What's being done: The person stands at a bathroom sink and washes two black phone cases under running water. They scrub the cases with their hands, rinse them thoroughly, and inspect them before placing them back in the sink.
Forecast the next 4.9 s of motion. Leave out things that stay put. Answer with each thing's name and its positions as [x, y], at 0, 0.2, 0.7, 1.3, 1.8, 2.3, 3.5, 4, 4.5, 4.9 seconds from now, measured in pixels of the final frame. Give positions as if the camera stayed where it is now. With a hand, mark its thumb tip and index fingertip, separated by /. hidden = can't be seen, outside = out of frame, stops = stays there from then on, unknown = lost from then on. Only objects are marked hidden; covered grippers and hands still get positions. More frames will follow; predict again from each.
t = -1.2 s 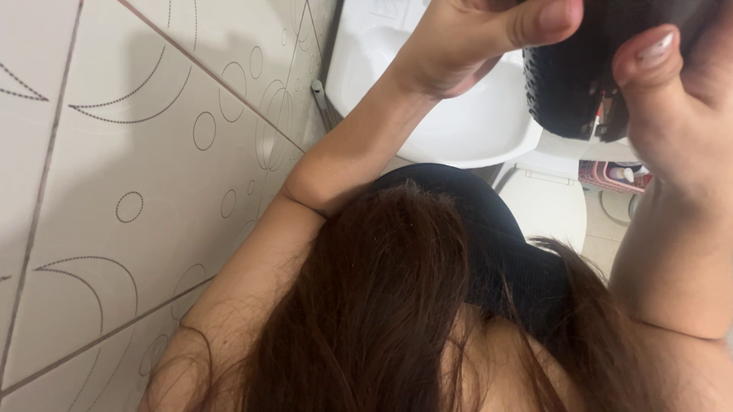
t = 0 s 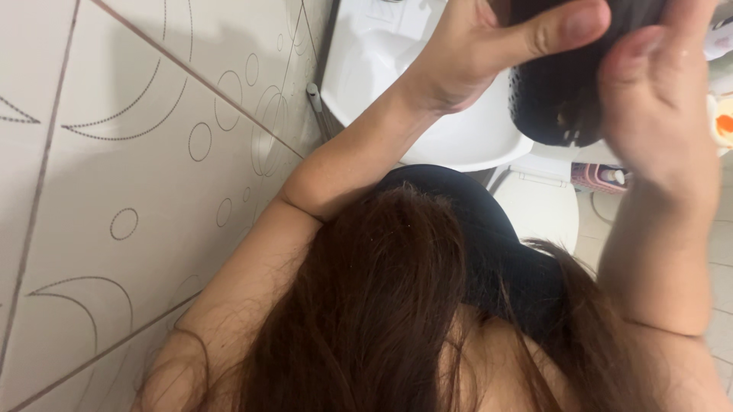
large black plastic case: [578, 63] [597, 62] [627, 43] [622, 82] [608, 117] [608, 125] [585, 69] [572, 41] [554, 66] [485, 86]
left hand: [575, 30]/[590, 16] [587, 44]/[603, 23] [642, 97]/[623, 54] [638, 168]/[643, 137] [636, 204]/[653, 178] [631, 212]/[663, 190] [598, 29]/[589, 36] unknown
right hand: [629, 53]/outside [594, 92]/outside [655, 53]/outside [652, 106]/[688, 5] [627, 176]/[657, 70] [616, 198]/[651, 89] [587, 103]/outside [533, 115]/[668, 12] [605, 68]/outside [490, 108]/[508, 76]

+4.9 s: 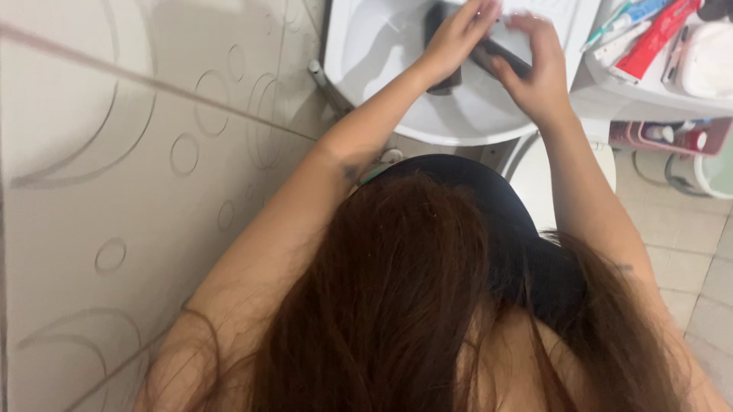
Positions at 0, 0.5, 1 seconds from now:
large black plastic case: [487, 48] [472, 72] [456, 94]
small black plastic case: [442, 66] [397, 72] [437, 115]
left hand: [493, 15]/[498, 11] [452, 100]/[447, 75] [445, 79]/[446, 73]
right hand: [493, 73]/[512, 35] [461, 114]/[465, 100] [412, 151]/[423, 109]

